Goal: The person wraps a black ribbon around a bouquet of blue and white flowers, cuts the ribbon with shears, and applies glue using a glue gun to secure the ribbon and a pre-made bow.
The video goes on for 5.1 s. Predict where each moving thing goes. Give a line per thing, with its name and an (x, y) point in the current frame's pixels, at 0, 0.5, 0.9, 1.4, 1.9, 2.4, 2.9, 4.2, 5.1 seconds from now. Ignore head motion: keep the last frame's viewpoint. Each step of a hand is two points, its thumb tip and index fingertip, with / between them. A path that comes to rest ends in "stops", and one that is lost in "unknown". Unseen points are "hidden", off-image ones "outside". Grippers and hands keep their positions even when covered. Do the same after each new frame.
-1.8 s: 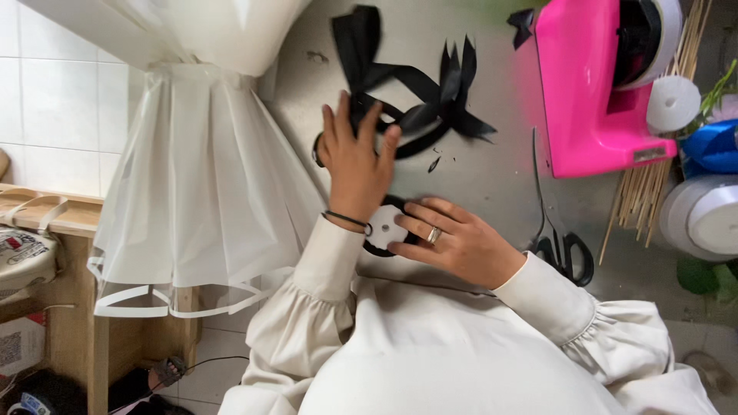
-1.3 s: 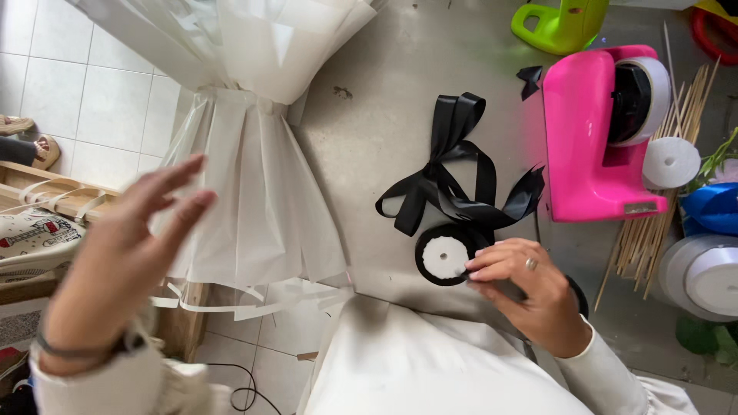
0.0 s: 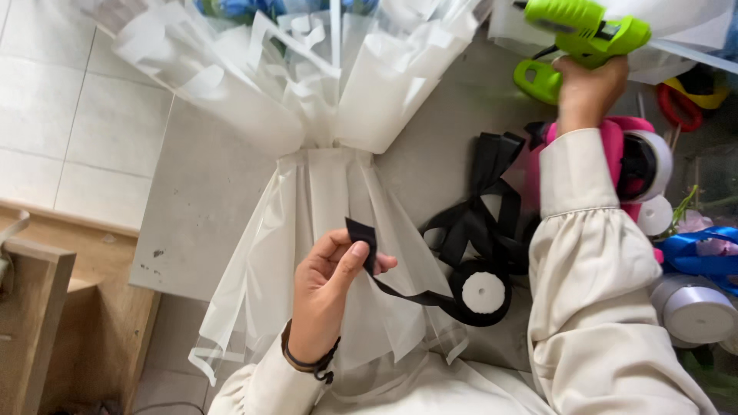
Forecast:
bouquet wrapped in white paper: (325, 152) (325, 152) (325, 152) (325, 152) (325, 152) (325, 152) (325, 152) (338, 154) (368, 157)
black ribbon strip: (386, 282) (358, 263) (352, 258) (349, 253) (360, 249) (395, 242) (370, 199) (403, 171) (386, 171)
lime green glue gun: (577, 37) (569, 166) (418, 198) (413, 192) (527, 142) (551, 72) (571, 80) stops
left hand: (360, 244)/(370, 248) (350, 227)/(344, 230) (348, 224)/(344, 228) (347, 223)/(340, 227) (344, 223)/(340, 228) (337, 202)/(345, 211) (347, 181)/(344, 181) (344, 166)/(311, 164) (361, 163)/(321, 138)
right hand: (552, 60)/(592, 49) (636, 137)/(611, 76) (421, 203)/(420, 200) (423, 202)/(421, 190) (512, 174)/(502, 162) (537, 55)/(551, 49) (375, 189)/(380, 193) (350, 174)/(341, 160) (416, 167)/(426, 157)

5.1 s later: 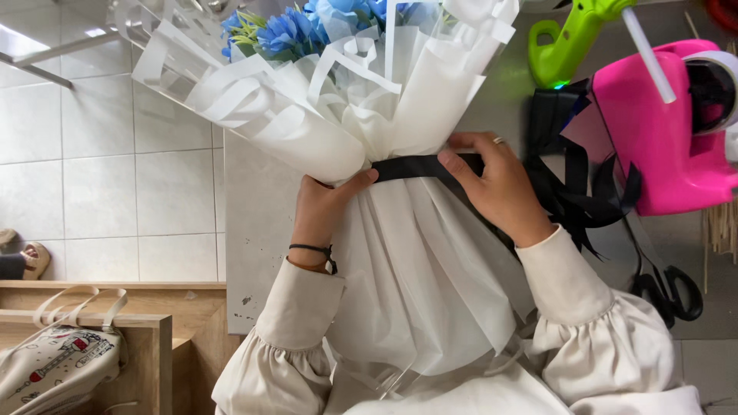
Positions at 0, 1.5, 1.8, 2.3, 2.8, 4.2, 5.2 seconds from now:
bouquet wrapped in white paper: (392, 159) (396, 149) (389, 145) (341, 109) (383, 126) (446, 136) (443, 140)
black ribbon strip: (413, 167) (401, 164) (396, 161) (352, 124) (461, 96) (453, 138) (456, 139)
black-handled scissors: (654, 271) (654, 271) (654, 271) (654, 271) (654, 271) (654, 271) (674, 264)
left hand: (387, 166)/(345, 155) (361, 163)/(371, 150) (356, 168)/(354, 139) (300, 144)/(252, 80) (298, 125)/(318, 145) (424, 156)/(430, 150) (428, 155)/(435, 144)
right hand: (441, 155)/(448, 144) (427, 122)/(422, 98) (425, 111)/(427, 76) (385, 124)/(372, 100) (468, 95)/(433, 82) (631, 236)/(629, 226) (651, 336)/(646, 260)

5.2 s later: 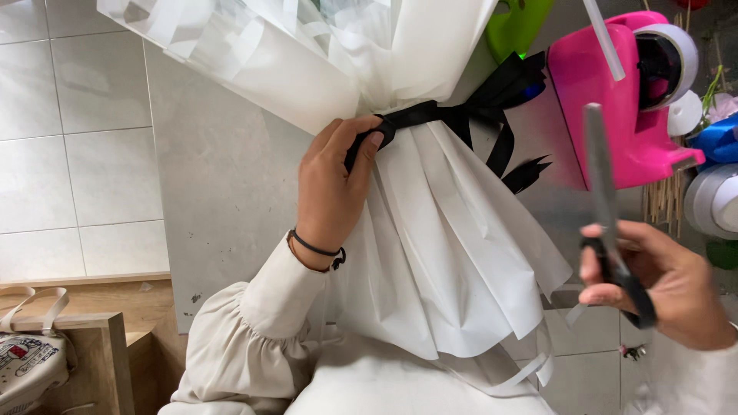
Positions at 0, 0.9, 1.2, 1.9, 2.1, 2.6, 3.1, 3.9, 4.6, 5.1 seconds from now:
bouquet wrapped in white paper: (398, 115) (398, 115) (398, 115) (398, 115) (398, 115) (398, 115) (398, 115) (398, 115) (390, 137) (395, 135)
black ribbon strip: (404, 116) (384, 122) (386, 122) (396, 120) (396, 120) (395, 124) (395, 124) (367, 123) (368, 144) (367, 135)
black-handled scissors: (609, 236) (476, 194) (474, 193) (471, 188) (473, 189) (576, 176) (555, 204) (542, 194) stops
left hand: (373, 136)/(380, 123) (325, 147)/(332, 124) (325, 143)/(332, 121) (362, 149)/(360, 116) (366, 150)/(364, 116) (284, 204)/(293, 189) (237, 201)/(247, 194) (300, 150)/(283, 177) (383, 159)/(333, 145) (385, 154)/(367, 138)
right hand: (586, 304)/(585, 233) (506, 243)/(483, 189) (503, 245)/(481, 188) (493, 234)/(475, 183) (490, 218)/(483, 192) (564, 217)/(598, 173) (574, 207)/(580, 188) (302, 164)/(302, 147) (394, 138)/(413, 139) (379, 110)/(394, 128)

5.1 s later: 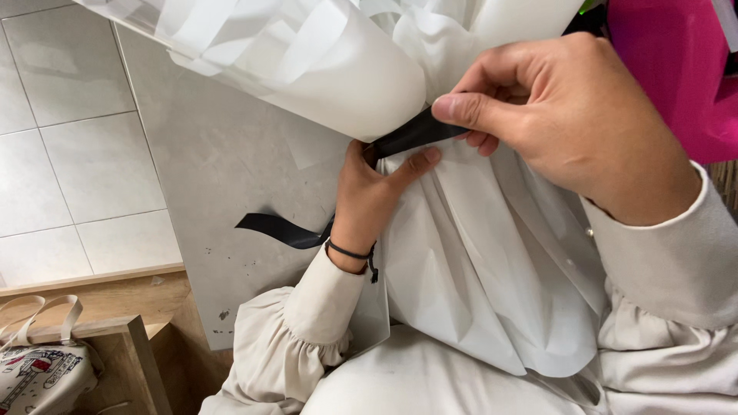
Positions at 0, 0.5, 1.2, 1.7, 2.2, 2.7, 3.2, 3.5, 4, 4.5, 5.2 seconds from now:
black ribbon strip: (413, 134) (427, 138) (446, 136) (437, 134) (430, 141) (405, 148) (410, 145) (411, 145) (414, 144) (434, 144) (441, 142)
lime green glue gun: hidden hidden hidden hidden (679, 171) (509, 183) (539, 172) (538, 184) (547, 171) (677, 43) outside
left hand: (432, 154)/(401, 129) (424, 154)/(399, 139) (439, 140)/(423, 121) (426, 140)/(407, 117) (430, 145)/(390, 114) (430, 154)/(389, 122) (427, 153)/(384, 122) (428, 153)/(383, 124) (425, 151)/(383, 123) (435, 150)/(389, 119) (431, 148)/(397, 117)
right hand: (433, 106)/(453, 128) (475, 122)/(493, 132) (575, 64)/(602, 48) unknown

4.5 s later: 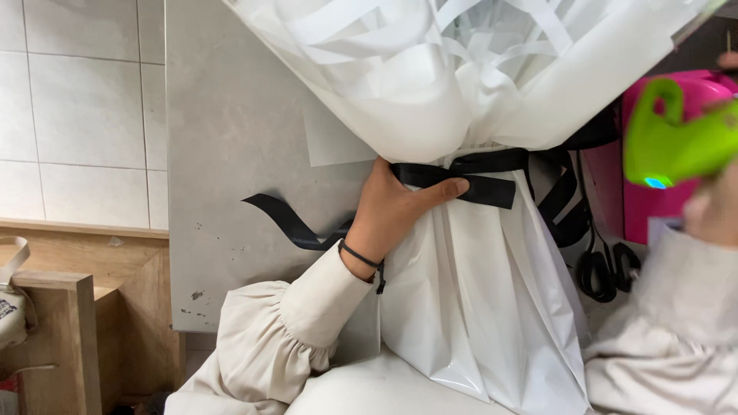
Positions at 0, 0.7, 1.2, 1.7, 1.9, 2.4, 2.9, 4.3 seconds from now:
bouquet wrapped in white paper: (458, 159) (459, 157) (460, 159) (459, 150) (466, 141) (466, 136) (459, 150) (442, 158)
black ribbon strip: (461, 175) (465, 174) (456, 172) (470, 160) (477, 154) (466, 145) (476, 162) hidden
black ribbon bow: (567, 167) (567, 167) (567, 167) (567, 167) (567, 167) (567, 167) (565, 156) (565, 291)
lime green glue gun: (686, 138) (682, 44) stops
left hand: (465, 181)/(419, 141) (461, 179)/(429, 141) (468, 189)/(423, 140) (457, 153)/(427, 129) (462, 147)/(449, 130) (456, 144)/(449, 138) (445, 162)/(433, 146) (536, 319)/(590, 328)
right hand: outside/(726, 47) (515, 189)/(535, 191) (508, 166)/(530, 174) (503, 147)/(518, 156) (507, 144)/(523, 152) (475, 183)/(469, 146) (556, 171)/(544, 141) (554, 350)/(575, 337)

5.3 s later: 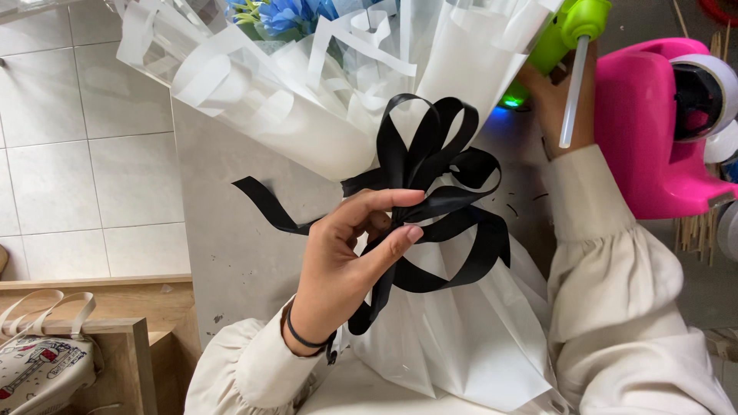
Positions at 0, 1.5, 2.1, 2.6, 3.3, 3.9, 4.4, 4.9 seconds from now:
black ribbon bow: (417, 207) (410, 229) (408, 234) (392, 234) (349, 257) (476, 353) (385, 328) (395, 179)
lime green glue gun: (559, 40) (513, 333) (507, 340) (599, 265) (560, 113) stops
left hand: (418, 230)/(419, 201) (420, 257)/(451, 210) (420, 258)/(452, 210) (418, 254)/(434, 201) (366, 253)/(409, 182) (377, 408)/(292, 284) (392, 345)/(380, 316) (395, 213)/(402, 191)
right hand: (515, 65)/(560, 20) (545, 315)/(562, 320) (544, 330)/(552, 322) (617, 271)/(605, 257) (538, 264)/(558, 282) (618, 350)/(619, 348) (523, 305)/(539, 287) (447, 174)/(468, 164)

